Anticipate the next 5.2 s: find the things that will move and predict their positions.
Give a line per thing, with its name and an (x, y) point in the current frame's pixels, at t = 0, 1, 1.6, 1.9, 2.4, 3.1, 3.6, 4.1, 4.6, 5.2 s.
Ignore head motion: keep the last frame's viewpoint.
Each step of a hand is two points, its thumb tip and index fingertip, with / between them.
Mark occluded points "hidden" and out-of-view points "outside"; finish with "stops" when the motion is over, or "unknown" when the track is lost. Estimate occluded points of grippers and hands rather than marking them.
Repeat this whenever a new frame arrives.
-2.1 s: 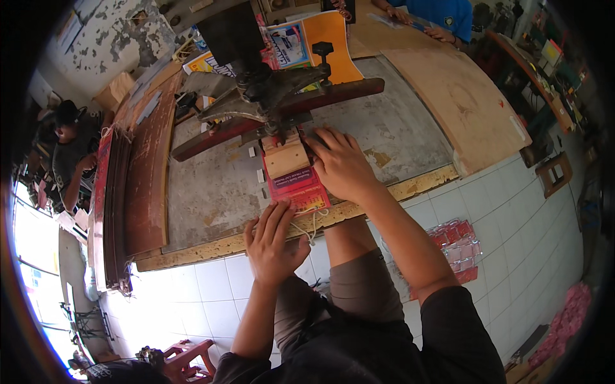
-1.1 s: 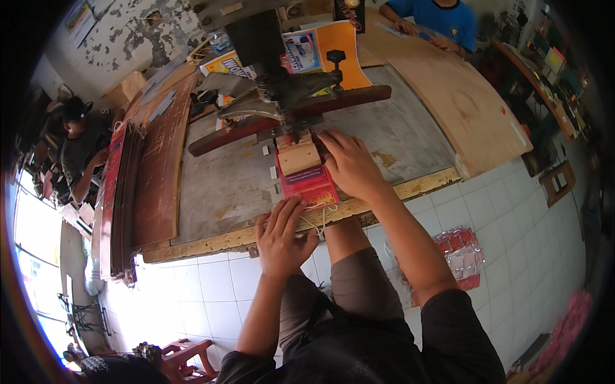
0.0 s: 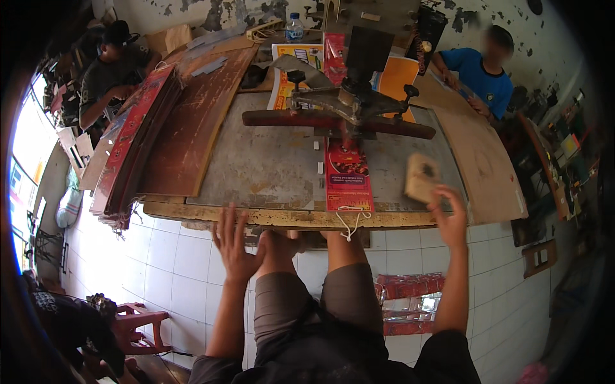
small wooden block: (422, 179) (485, 144) (480, 142) (481, 143) (481, 142) stops
left hand: (260, 237)/(246, 212) (261, 222)/(237, 218) (258, 224)/(233, 220) (260, 224)/(233, 220) (258, 223)/(230, 218) (256, 224)/(224, 215) stops
right hand: (430, 204)/(437, 193) (485, 159)/(493, 149) (480, 157)/(487, 149) (481, 159)/(488, 150) (479, 159)/(486, 150) (475, 158)/(484, 149) (476, 158)/(484, 149) (475, 159)/(484, 149) (479, 159)/(482, 154) (481, 158)/(480, 157)

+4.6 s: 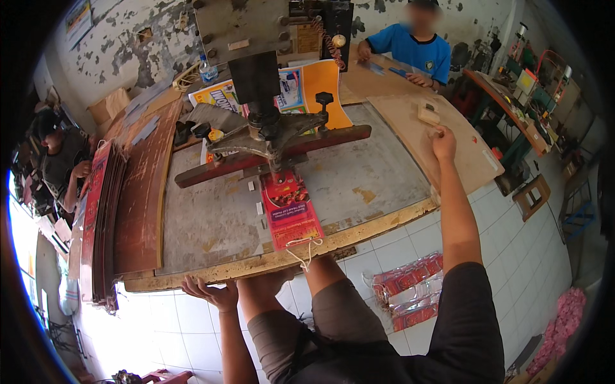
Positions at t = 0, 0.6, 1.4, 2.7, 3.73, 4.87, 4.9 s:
long red display strip with clear plastic pockets: (284, 189) (284, 189) (284, 189) (284, 189) (291, 176) (329, 179) (333, 181)
left hand: (227, 272)/(196, 275) (226, 273)/(195, 275) (227, 272)/(196, 275) (226, 283)/(206, 267) (227, 276)/(211, 260) (227, 282)/(211, 266) (227, 282)/(212, 266)
right hand: (436, 133)/(437, 127) (437, 132)/(436, 131) (437, 132)/(437, 131) (404, 152)/(404, 147) (337, 240)/(330, 223) (400, 252)/(392, 245) (402, 252)/(394, 246)

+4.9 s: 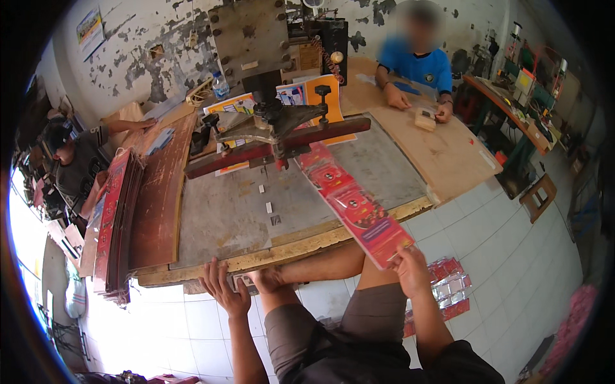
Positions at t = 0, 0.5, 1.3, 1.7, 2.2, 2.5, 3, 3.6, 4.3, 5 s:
long red display strip with clear plastic pockets: (333, 182) (404, 194) (320, 218) (283, 189) (285, 203) stops
left hand: (237, 278)/(223, 263) (236, 280)/(223, 264) (205, 274)/(189, 247) (163, 240)/(161, 230) (167, 251)/(165, 242) (167, 251)/(164, 241) (171, 249)/(172, 241) (169, 248)/(169, 239) (168, 246)/(172, 240) (249, 257)/(229, 246)
right hand: (401, 247)/(394, 243) (504, 235)/(496, 230) (469, 203)/(462, 192) (403, 176)/(393, 173) (394, 182)/(392, 186) (394, 184)/(392, 184) (392, 188)/(392, 186) (392, 188)/(393, 185) (394, 187)/(391, 177) (396, 183)/(392, 181)

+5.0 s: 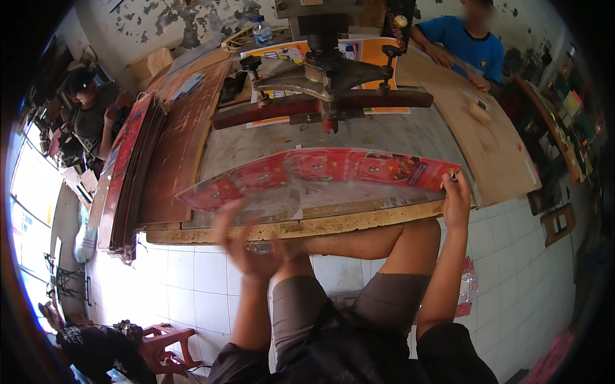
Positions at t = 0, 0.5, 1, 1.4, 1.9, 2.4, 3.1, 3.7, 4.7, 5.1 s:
long red display strip with clear plastic pockets: (322, 165) (320, 166) (321, 163) (317, 165) (317, 187) stops
left hand: (275, 230)/(253, 216) (331, 212)/(302, 174) (320, 209)/(294, 172) (320, 212)/(293, 174) (325, 241)/(292, 210) (328, 240)/(292, 212) (316, 226)/(311, 209) (324, 221)/(320, 211) (321, 213)/(316, 210) (325, 235)/(335, 222)

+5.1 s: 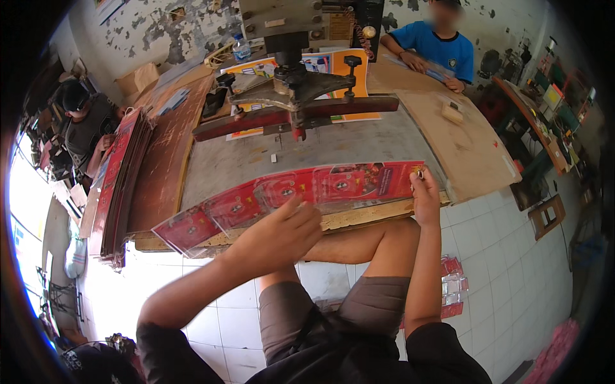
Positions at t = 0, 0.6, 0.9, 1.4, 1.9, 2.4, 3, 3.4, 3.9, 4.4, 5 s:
long red display strip with clear plastic pockets: (292, 189) (295, 191) (294, 192) (291, 194) (285, 196) (291, 195) (289, 198) (305, 217) (300, 221) stops
left hand: (300, 235)/(308, 223) (215, 248)/(175, 239) (218, 251)/(157, 237) (196, 255)/(149, 243) (200, 249)/(156, 240) (205, 256)/(159, 241) (184, 226)/(169, 210) (194, 234)/(182, 215) (202, 252)/(197, 225) (202, 253)/(197, 228) (218, 256)/(195, 228)
right hand: (413, 172)/(408, 170) (416, 174)/(412, 172) (416, 176)/(417, 159) (336, 213)/(361, 161) (342, 198)/(355, 168) (387, 191)/(427, 162) (423, 166)/(427, 148) (431, 185)/(437, 168) (431, 201)/(425, 187) (432, 204)/(426, 187) (426, 208)/(425, 188)

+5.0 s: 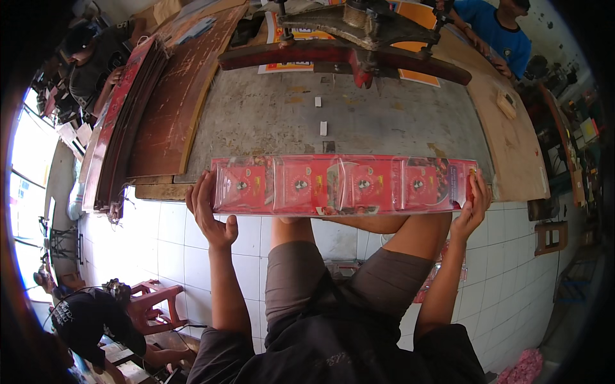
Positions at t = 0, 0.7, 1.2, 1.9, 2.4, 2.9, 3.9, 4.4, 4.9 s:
long red display strip with clear plastic pockets: (340, 185) (340, 189) (340, 190) (339, 191) (341, 188) (340, 187) (339, 189) (337, 198) (335, 203)
left hand: (234, 213)/(207, 175) (254, 219)/(208, 179) (256, 216)/(208, 179) (234, 193)/(207, 181) (230, 191)/(209, 179) (227, 196)/(211, 183) (230, 197)/(211, 184) stops
right hand: (471, 198)/(472, 176) (449, 215)/(470, 181) (443, 214)/(471, 182) (452, 196)/(471, 181) (459, 193)/(471, 180) (458, 196)/(471, 183) (457, 196)/(472, 184) (454, 196)/(472, 184) (450, 198)/(473, 185)

